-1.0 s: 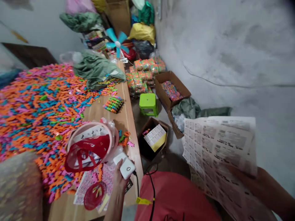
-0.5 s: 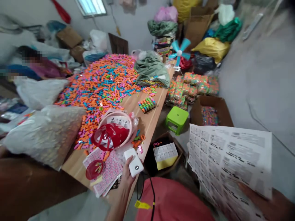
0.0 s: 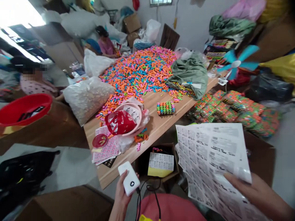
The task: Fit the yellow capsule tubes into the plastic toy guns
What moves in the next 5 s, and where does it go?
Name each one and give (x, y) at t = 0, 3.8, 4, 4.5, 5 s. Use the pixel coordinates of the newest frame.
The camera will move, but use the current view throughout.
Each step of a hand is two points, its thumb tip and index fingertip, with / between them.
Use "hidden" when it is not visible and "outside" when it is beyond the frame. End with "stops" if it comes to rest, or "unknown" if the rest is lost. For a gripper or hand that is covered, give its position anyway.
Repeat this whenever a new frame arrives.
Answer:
printed label sheets: (214, 165) (125, 102) stops
white power bank: (129, 178) (156, 152) (158, 146) (156, 131) (154, 125)
left hand: (130, 171)/(131, 167) (151, 147)/(153, 150) (153, 142)/(155, 143) (155, 128)/(156, 129) (156, 122)/(154, 124)
right hand: (223, 176)/(216, 168) (131, 102)/(128, 102) (136, 102)/(133, 102) (173, 113)/(172, 116) (182, 118)/(180, 120)

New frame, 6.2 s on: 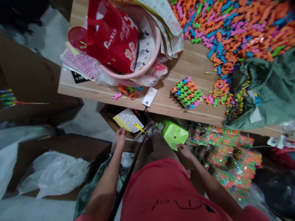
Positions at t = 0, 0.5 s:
left hand: (126, 129)/(125, 128) (150, 141)/(149, 139)

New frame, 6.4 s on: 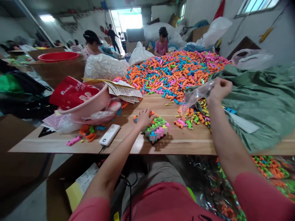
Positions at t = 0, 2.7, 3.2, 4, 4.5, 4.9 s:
stacked block of colorful toy guns: (154, 127) (156, 131) (158, 144) (162, 172) (164, 174) (167, 173)
clear plastic bag: (197, 96) (139, 115) (142, 122) (146, 134) (149, 128) (159, 139)
left hand: (155, 115)/(152, 110) (137, 129)/(139, 127) unknown

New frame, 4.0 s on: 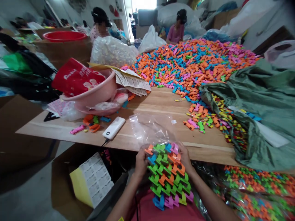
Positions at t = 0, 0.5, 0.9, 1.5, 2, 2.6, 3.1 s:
stacked block of colorful toy guns: (168, 175) (171, 179) (172, 176) (171, 172) (172, 173) (175, 174) (176, 169)
clear plastic bag: (152, 132) (157, 126) (166, 139) (165, 139) (167, 145) (172, 164) (174, 165)
left hand: (152, 152)/(152, 148) (155, 146)/(153, 142) (155, 163)/(156, 160) (152, 162)/(153, 160) (153, 184)/(157, 183) (157, 204)/(158, 205) (159, 206)/(158, 210)
right hand: (170, 149)/(169, 145) (174, 145)/(175, 143) (179, 165)/(177, 161) (189, 165)/(187, 163) (196, 184)/(192, 182) (202, 200)/(199, 202) (208, 208)/(205, 211)

